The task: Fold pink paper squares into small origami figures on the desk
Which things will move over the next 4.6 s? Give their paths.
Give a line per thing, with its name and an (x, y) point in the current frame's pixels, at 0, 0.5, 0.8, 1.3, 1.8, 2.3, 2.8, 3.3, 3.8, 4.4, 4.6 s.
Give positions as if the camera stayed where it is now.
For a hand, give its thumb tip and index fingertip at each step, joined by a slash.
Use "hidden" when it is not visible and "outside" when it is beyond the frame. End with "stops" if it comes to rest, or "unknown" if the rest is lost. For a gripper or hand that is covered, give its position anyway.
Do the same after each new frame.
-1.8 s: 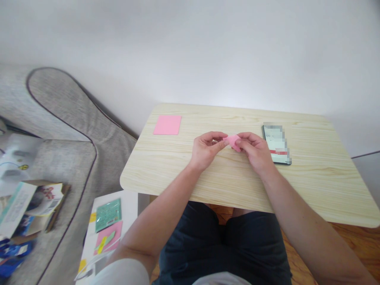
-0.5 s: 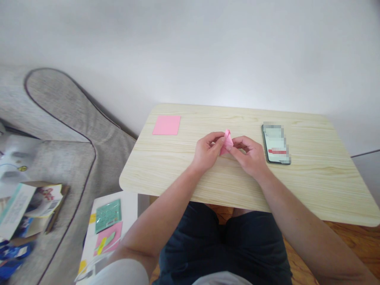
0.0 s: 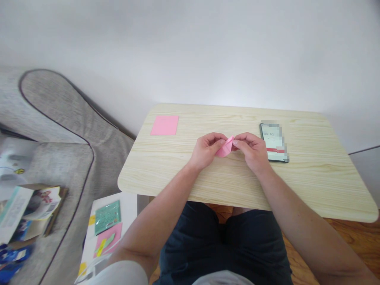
left hand: (227, 141)/(227, 140) (228, 143)/(229, 143) (228, 143)/(229, 143) (227, 143)/(228, 143) (228, 143)/(229, 144) (228, 142)/(228, 142) (233, 151)/(231, 138) (233, 152)/(232, 139) (232, 152)/(231, 140) stops
right hand: (233, 141)/(233, 142) (233, 142)/(234, 140) (234, 142)/(233, 141) (233, 145)/(233, 141) (232, 143)/(233, 144) (233, 145)/(233, 141) (238, 139)/(238, 136) (239, 141)/(239, 136) (235, 141)/(235, 137) (236, 140)/(235, 141) (235, 141)/(234, 142)

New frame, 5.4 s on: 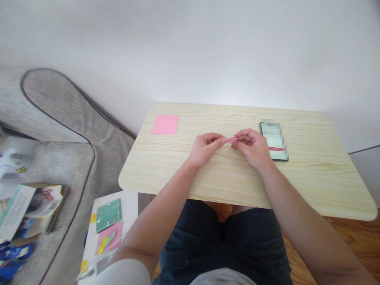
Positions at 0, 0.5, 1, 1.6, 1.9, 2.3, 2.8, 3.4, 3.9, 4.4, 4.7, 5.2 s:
folded pink origami paper: (229, 140) (226, 140) (224, 139) (225, 140) (224, 142) (225, 142) (225, 141) (225, 136) (227, 137) (225, 132) (225, 137) (228, 139)
left hand: (227, 139)/(227, 141) (225, 135)/(225, 143) (226, 141)/(224, 145) (227, 141)/(227, 141) (228, 143)/(226, 143) (229, 143)/(227, 144) (228, 140)/(226, 141) (219, 138)/(219, 134) (222, 138)/(220, 136) (219, 133)/(218, 137) (221, 139)/(221, 135) (216, 139)/(225, 135)
right hand: (232, 143)/(236, 136) (233, 145)/(236, 139) (235, 141)/(236, 138) (235, 142)/(237, 141) (235, 144)/(239, 142) (236, 144)/(239, 141) (235, 143)/(237, 139) (234, 139)/(235, 138) (235, 141)/(237, 136) (234, 139)/(237, 138) (235, 139)/(238, 137) (241, 135)/(238, 136)

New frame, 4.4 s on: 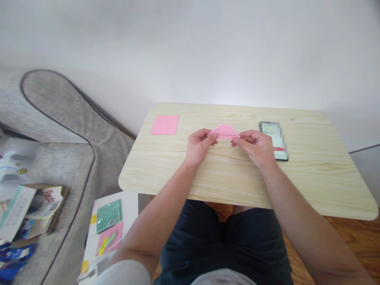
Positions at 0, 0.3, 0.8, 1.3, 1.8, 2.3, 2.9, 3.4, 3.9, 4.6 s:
folded pink origami paper: (224, 132) (225, 137) (228, 139) (231, 147) (226, 153) (229, 158) (230, 158) (224, 162) (231, 141) (229, 142)
left hand: (219, 133)/(217, 137) (220, 139)/(220, 135) (216, 140)/(225, 135) (228, 147)/(227, 135) (230, 144)/(225, 141) (229, 145)/(227, 145) (229, 145)/(226, 142) (231, 148)/(228, 145) (226, 140)/(221, 135) (225, 142)/(223, 140)
right hand: (234, 139)/(236, 138) (235, 139)/(238, 137) (241, 135)/(237, 136) (234, 140)/(238, 131) (229, 144)/(231, 141) (231, 147)/(230, 148) (229, 146)/(229, 148) (230, 151)/(232, 156) (239, 135)/(240, 141) (237, 139)/(238, 134)

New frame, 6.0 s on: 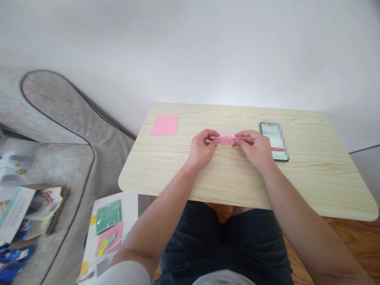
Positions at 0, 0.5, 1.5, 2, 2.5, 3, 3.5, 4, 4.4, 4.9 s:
folded pink origami paper: (226, 140) (226, 140) (223, 142) (225, 147) (224, 147) (229, 151) (243, 160) (245, 169) (243, 168) (245, 171)
left hand: (219, 140)/(219, 137) (219, 140)/(219, 139) (218, 134)/(214, 136) (222, 139)/(219, 139) (223, 137)/(220, 143) (231, 145)/(229, 149) (245, 167)/(240, 145) (248, 177)/(246, 155) (247, 175)/(243, 158) (250, 176)/(245, 156)
right hand: (234, 139)/(235, 136) (234, 141)/(235, 139) (232, 142)/(234, 146) (227, 145)/(232, 153) (231, 145)/(226, 145) (233, 153)/(233, 152) (247, 159)/(246, 164) (252, 164)/(249, 171) (249, 167)/(242, 167) (254, 165)/(251, 178)

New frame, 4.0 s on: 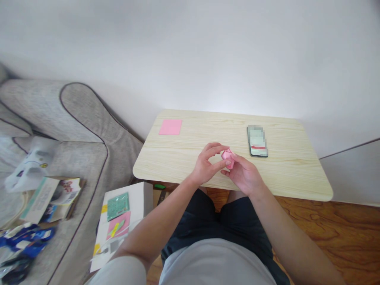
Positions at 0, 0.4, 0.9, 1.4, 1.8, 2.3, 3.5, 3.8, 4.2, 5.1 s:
left hand: (230, 163)/(229, 148) (230, 162)/(228, 151) (232, 162)/(229, 149) (227, 157)/(227, 149) (226, 156)/(226, 151) (227, 158)/(227, 151) (226, 158)/(225, 158) (226, 158)/(225, 159) (226, 158)/(225, 159) (225, 155)/(225, 152)
right hand: (232, 154)/(231, 159) (231, 156)/(227, 156) (234, 155)/(232, 164) (232, 155)/(228, 154) (231, 155)/(226, 154) (230, 157)/(225, 154) stops

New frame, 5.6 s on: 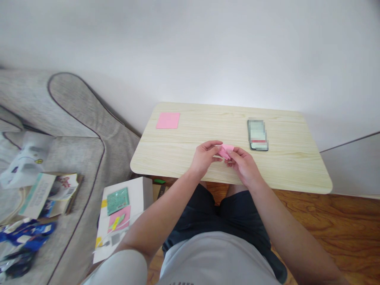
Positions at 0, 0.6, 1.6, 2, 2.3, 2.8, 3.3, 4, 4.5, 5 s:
left hand: (223, 147)/(222, 144) (226, 153)/(223, 146) (224, 154)/(224, 150) (226, 153)/(226, 152) (223, 153)/(225, 150) (221, 153)/(224, 148) (226, 153)/(228, 149) (224, 153)/(225, 149) (227, 154)/(225, 152) (233, 157)/(223, 147)
right hand: (228, 151)/(226, 151) (230, 151)/(232, 155) (231, 155)/(232, 149) (230, 152)/(232, 153) (230, 153)/(231, 155) (228, 153)/(228, 149) (233, 152)/(233, 148) (233, 152)/(234, 149) (232, 153)/(237, 150) (232, 153)/(240, 153)

